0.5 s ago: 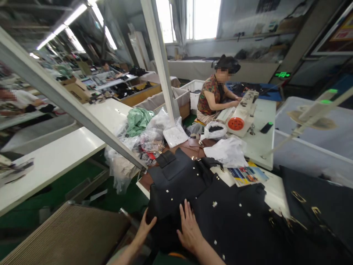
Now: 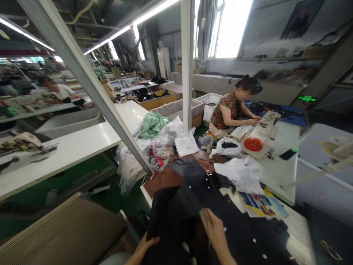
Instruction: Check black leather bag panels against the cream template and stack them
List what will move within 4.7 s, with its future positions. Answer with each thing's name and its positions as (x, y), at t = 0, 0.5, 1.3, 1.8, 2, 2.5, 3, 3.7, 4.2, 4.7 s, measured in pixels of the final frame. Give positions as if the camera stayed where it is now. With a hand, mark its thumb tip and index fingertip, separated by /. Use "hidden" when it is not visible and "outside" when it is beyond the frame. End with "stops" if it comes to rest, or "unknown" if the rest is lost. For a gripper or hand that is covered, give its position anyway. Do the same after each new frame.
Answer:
black leather bag panel with cream backing: (193, 206) (231, 221) (227, 218) (172, 221) (168, 220) (181, 169) (184, 196) (185, 204) (185, 200) (196, 240)
assembled black leather bag: (162, 219) (165, 157) (170, 158) (166, 161) stops
left hand: (159, 234)/(159, 223) (158, 160)/(152, 153) (163, 174)/(154, 165) (164, 197)/(164, 203) (165, 216)/(169, 194) (166, 147)/(162, 151) (160, 193)/(162, 190) (157, 192)/(161, 188) (159, 191)/(160, 187) (175, 200)/(175, 197)
right hand: (207, 210)/(202, 208) (220, 236)/(217, 228) (216, 243)/(210, 237) (171, 250)/(169, 247) (171, 251)/(167, 247) (205, 205)/(198, 201) (202, 238)/(196, 226) (213, 252)/(210, 250) (209, 249)/(203, 248) outside

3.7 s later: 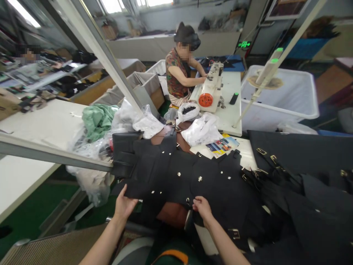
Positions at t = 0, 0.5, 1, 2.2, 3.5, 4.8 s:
black leather bag panel with cream backing: (160, 180) (155, 178) (175, 201) (176, 213) (191, 201) (192, 189)
left hand: (126, 186)/(131, 180) (126, 185)/(126, 180) (148, 182)/(149, 180) (148, 202)/(147, 195) (181, 196)/(177, 202) (208, 184)/(205, 182)
right hand: (193, 199)/(192, 198) (182, 202)/(179, 204) (195, 253)/(193, 263) (218, 250)/(215, 248) (245, 218)/(234, 220) (222, 195)/(227, 194)

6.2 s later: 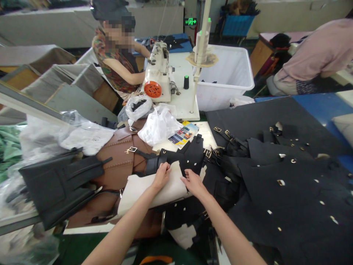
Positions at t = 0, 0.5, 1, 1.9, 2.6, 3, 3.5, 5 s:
black leather bag panel with cream backing: (156, 188) (159, 196) (159, 195) (159, 194) (162, 196) (162, 196) (160, 196) (170, 194)
left hand: (170, 169)/(169, 171) (172, 173)/(172, 174) (174, 170)/(173, 173) (174, 170)/(176, 167) (175, 171)/(175, 173) (175, 171)/(176, 172) (176, 171)/(178, 172) (183, 170)/(181, 172)
right hand: (183, 178)/(184, 173) (182, 182)/(187, 186) (182, 180)/(186, 184) (181, 180)/(186, 185) (183, 173)/(181, 173) (183, 173)/(181, 172) (183, 172)/(182, 172) (195, 204)/(193, 199)

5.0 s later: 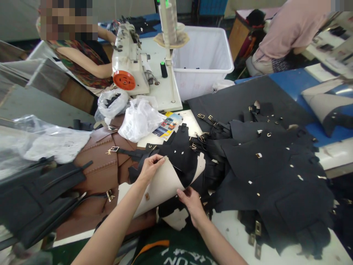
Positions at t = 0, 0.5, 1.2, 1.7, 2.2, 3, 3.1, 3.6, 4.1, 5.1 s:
black leather bag panel with cream backing: (154, 185) (158, 187) (158, 188) (159, 182) (160, 187) (163, 184) (163, 187) (160, 177) (167, 172) (167, 185)
left hand: (165, 160)/(164, 162) (170, 159)/(169, 161) (174, 162)/(173, 163) (176, 157)/(176, 158) (175, 164)/(174, 164) (178, 158)/(176, 153) (176, 158)/(169, 148) (189, 163)/(189, 165) (202, 171)/(202, 171) (192, 165)/(184, 165)
right hand: (179, 190)/(179, 186) (184, 182)/(181, 185) (188, 185)/(184, 187) (188, 183)/(183, 184) (189, 187)/(184, 188) (190, 179)/(189, 185) (191, 179)/(189, 181) (190, 180)/(192, 186) (199, 164)/(199, 165) (194, 165)/(188, 173)

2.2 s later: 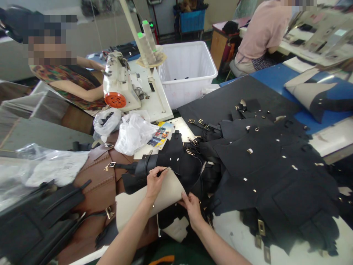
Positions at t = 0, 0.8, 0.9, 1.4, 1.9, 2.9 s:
black leather bag panel with cream backing: (154, 196) (158, 192) (157, 195) (152, 185) (160, 180) (158, 192)
left hand: (167, 170)/(167, 171) (170, 164)/(168, 160) (168, 165)/(161, 156) (177, 167)/(180, 169) (192, 174)/(192, 174) (181, 169)/(174, 170)
right hand: (184, 192)/(180, 194) (184, 184)/(185, 190) (185, 183)/(184, 186) (182, 185)/(186, 191) (192, 168)/(193, 169) (183, 169)/(179, 178)

